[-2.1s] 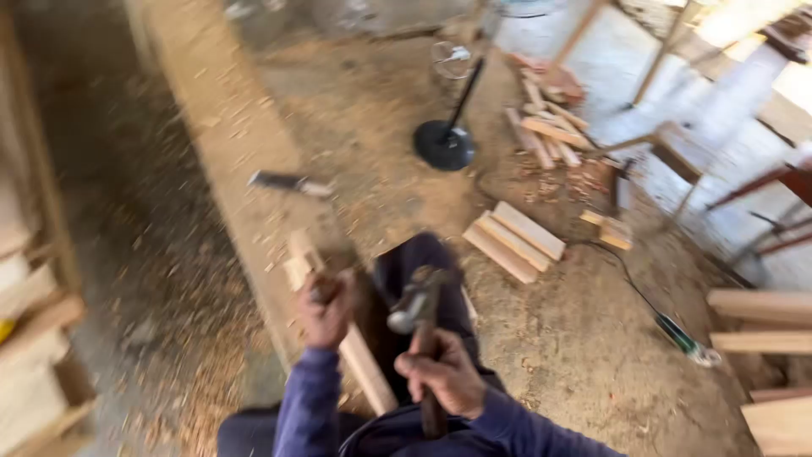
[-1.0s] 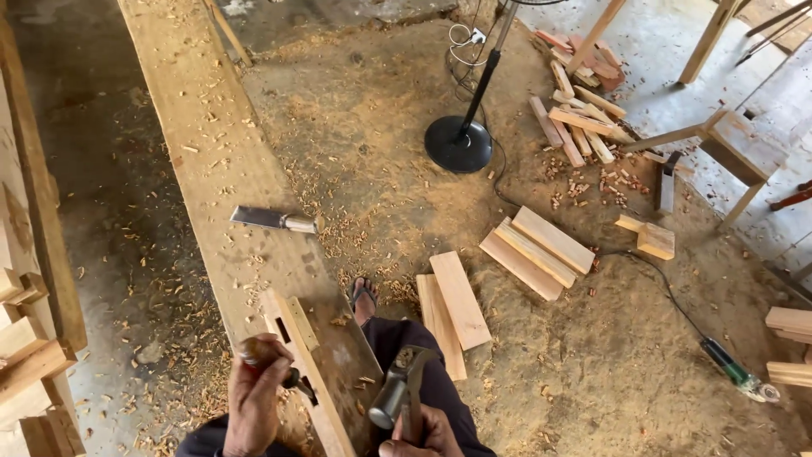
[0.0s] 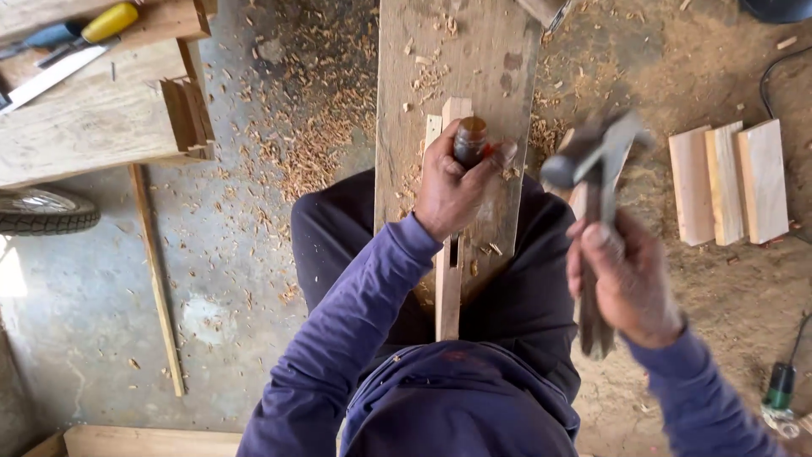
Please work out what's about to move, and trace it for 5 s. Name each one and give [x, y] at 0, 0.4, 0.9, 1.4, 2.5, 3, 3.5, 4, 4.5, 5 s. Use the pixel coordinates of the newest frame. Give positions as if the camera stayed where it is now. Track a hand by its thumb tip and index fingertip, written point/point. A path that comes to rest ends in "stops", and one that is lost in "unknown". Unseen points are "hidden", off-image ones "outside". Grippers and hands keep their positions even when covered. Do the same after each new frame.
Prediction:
claw hammer: [599, 209] [547, 164] [621, 187] [621, 225] [564, 269] [571, 271] [579, 273] [588, 276] [643, 310] [632, 338]
narrow chisel with amber handle: [467, 152] [478, 153] [455, 137] [481, 193] [428, 256] stops
wide chisel with wooden handle: [548, 10] [548, 10] [548, 10] [548, 10] [548, 10] outside outside [399, 321] [428, 332] [448, 334]
left hand: [509, 151]/[493, 140] [505, 155]/[494, 140] [507, 132]/[478, 142] [526, 205]/[499, 204] [408, 251]/[421, 233] [528, 28]/outside [511, 2]/outside [450, 233]/[398, 180] [489, 268]/[465, 259] [502, 277]/[483, 265]
right hand: [596, 234]/[576, 234] [553, 187]/[564, 213] [625, 217]/[602, 232] [625, 252]/[597, 262] [563, 279]/[551, 301] unknown

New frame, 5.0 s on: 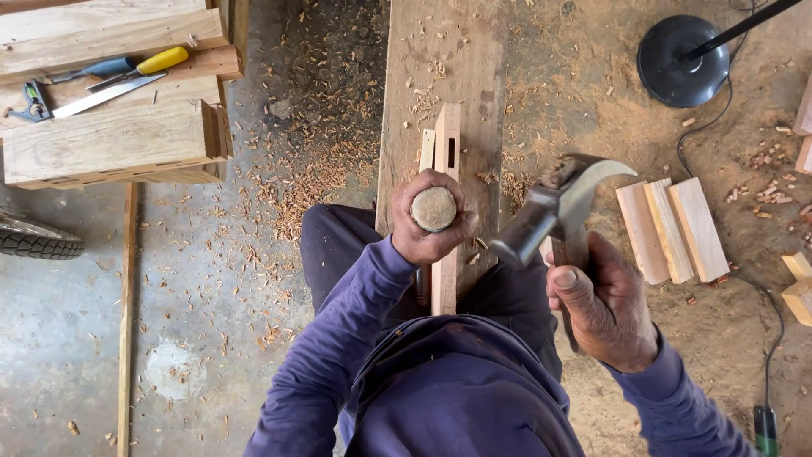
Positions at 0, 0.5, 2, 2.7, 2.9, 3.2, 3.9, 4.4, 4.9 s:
claw hammer: [568, 235] [504, 214] [655, 180] [546, 205] [568, 210] [533, 223] [565, 234] [544, 243] [536, 243]
wide chisel with wooden handle: [434, 212] [451, 198] [456, 198] [436, 195] [435, 205] [445, 215] [413, 199] [435, 207] [430, 224]
left hand: [473, 216]/[457, 203] [493, 216]/[481, 184] [494, 210]/[480, 192] [465, 209]/[460, 194] [473, 216]/[460, 202] [479, 229]/[464, 210] [454, 208]/[443, 196] [475, 218]/[461, 207] [464, 242]/[457, 222]
right hand: [561, 275]/[553, 262] [530, 256]/[551, 251] [539, 253]/[561, 249] [557, 264]/[586, 263] [570, 269]/[571, 226] [541, 279]/[557, 273] [568, 283]/[577, 278] [551, 285]/[577, 289] [549, 291]/[565, 280]

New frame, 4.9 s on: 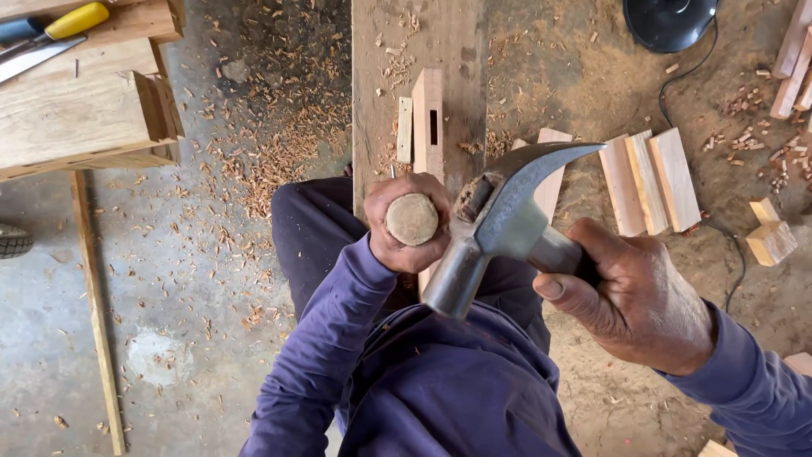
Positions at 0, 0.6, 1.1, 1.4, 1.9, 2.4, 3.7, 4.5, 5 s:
claw hammer: [527, 235] [528, 254] [487, 208] [572, 253] [581, 309] [570, 294] [490, 219] [516, 203] [502, 212]
wide chisel with wooden handle: [412, 220] [438, 208] [419, 197] [404, 215] [430, 121] [460, 146] [436, 197] [449, 181] [446, 228]
left hand: [449, 232]/[441, 211] [472, 221]/[456, 197] [464, 214]/[435, 171] [463, 229]/[433, 193] [490, 143]/[470, 117] [507, 159]/[479, 141] [475, 229]/[481, 183] [482, 207]/[494, 171] [470, 237]/[486, 202]
right hand: [542, 289]/[557, 272] [543, 299]/[557, 256] [504, 250]/[537, 255] [575, 279]/[544, 273] [517, 335]/[534, 333] [517, 322]/[530, 320] [518, 266]/[532, 271] [556, 260]/[563, 271] [535, 263]/[544, 272]

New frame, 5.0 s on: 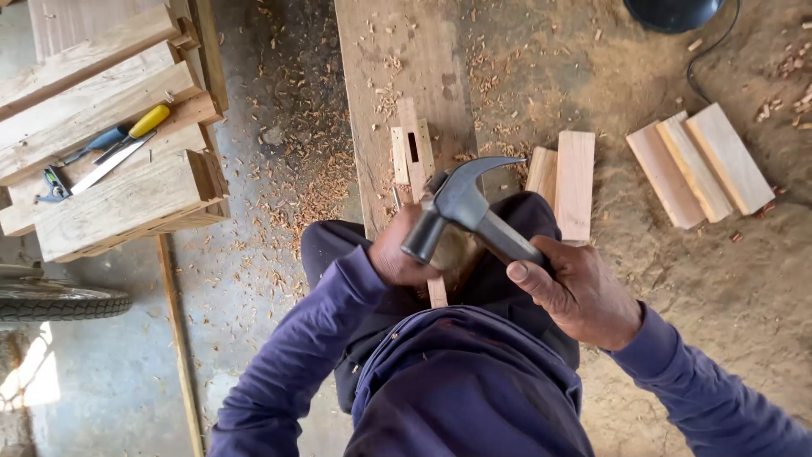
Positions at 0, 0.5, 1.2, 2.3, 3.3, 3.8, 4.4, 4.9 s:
claw hammer: [482, 222] [538, 200] [479, 219] [553, 192] [624, 275] [628, 315] [632, 367] [626, 397]
narrow chisel with amber handle: [410, 267] [410, 267] [410, 267] [410, 267] [410, 267] [410, 267] [395, 231] [364, 246]
wide chisel with wooden handle: [438, 244] [456, 209] [416, 186] [443, 193] [491, 191] [429, 66] [414, 91] [414, 91]
left hand: [464, 249]/[471, 214] [474, 238]/[488, 188] [448, 215]/[450, 185] [469, 207]/[466, 180] [526, 246]/[540, 231] [457, 109]/[461, 98] [411, 290]/[426, 276] [404, 264]/[413, 258]
right hand: [514, 268]/[538, 277] [546, 255]/[547, 265] [515, 272]/[535, 277] [559, 253]/[549, 250] [624, 306]/[582, 315] unknown

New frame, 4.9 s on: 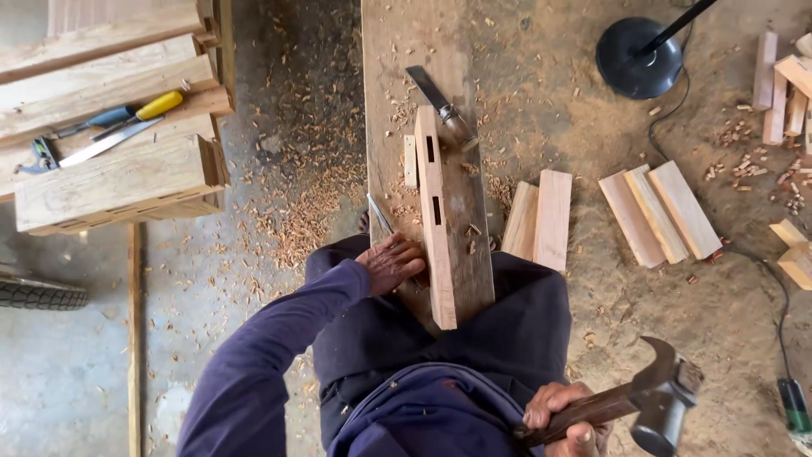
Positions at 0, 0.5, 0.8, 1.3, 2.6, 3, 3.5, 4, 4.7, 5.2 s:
claw hammer: [624, 401] [597, 387] [587, 394] [515, 369] [492, 407] [481, 340] [471, 338] [492, 410] [487, 344] [494, 387]
narrow chisel with amber handle: [395, 244] [431, 280] [456, 299] [464, 302] [447, 272] [441, 233] [450, 271] [450, 277] [440, 212] [459, 276]
left hand: [410, 273]/[419, 267] [450, 328]/[455, 306] [458, 339]/[479, 319] [485, 336]/[477, 325] [466, 305]/[458, 298] [471, 258]/[450, 256] [465, 321]/[454, 306] [468, 311]/[458, 302] [463, 244]/[451, 243] [472, 314]/[464, 302]
right hand: [593, 434]/[556, 407] [538, 391]/[550, 394] [525, 398]/[539, 399] [513, 403]/[512, 385] [487, 407]/[506, 380] [485, 367]/[501, 358] [482, 376]/[499, 357] [487, 389]/[501, 369] [491, 369]/[499, 361] [495, 370]/[505, 360]

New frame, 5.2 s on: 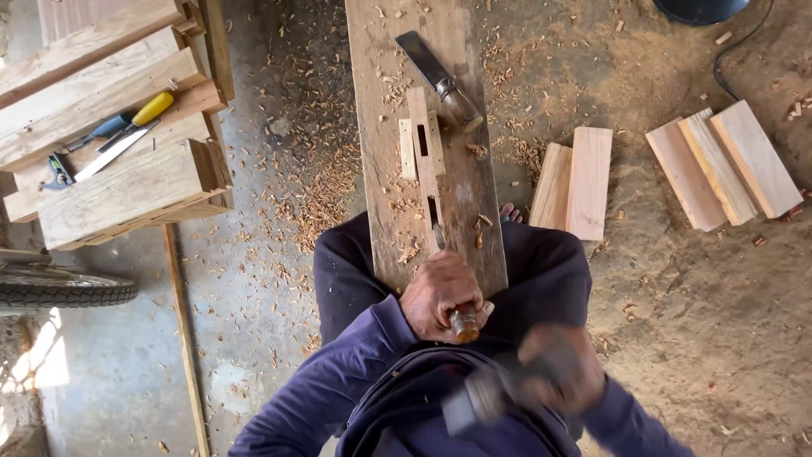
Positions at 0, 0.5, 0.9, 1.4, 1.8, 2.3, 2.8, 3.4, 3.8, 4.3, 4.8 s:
claw hammer: [507, 387] [486, 355] [497, 330] [528, 427] [500, 416] [484, 328] [500, 391] [486, 379] [480, 337] [531, 426] [478, 328]
narrow chisel with amber handle: [454, 292] [449, 281] [421, 188] [448, 284] [451, 287] [446, 275] [458, 285] [451, 292] [446, 278] stops
left hand: [480, 315]/[470, 304] [466, 305]/[462, 289] [465, 222]/[450, 221] [471, 318]/[461, 308] [458, 331]/[462, 308] [460, 307]/[458, 294] [486, 309]/[476, 304] [475, 321]/[468, 308] [473, 302]/[463, 297] [472, 307]/[460, 298] [462, 311]/[456, 291]
right hand: [509, 371]/[519, 357] [492, 369]/[502, 348] [497, 358]/[519, 359] [508, 425]/[513, 408] [492, 409]/[510, 380] [491, 357]/[516, 348] [501, 419]/[509, 399] [505, 397]/[517, 377] [490, 364]/[506, 350] [515, 390]/[520, 379] [480, 355]/[496, 334]

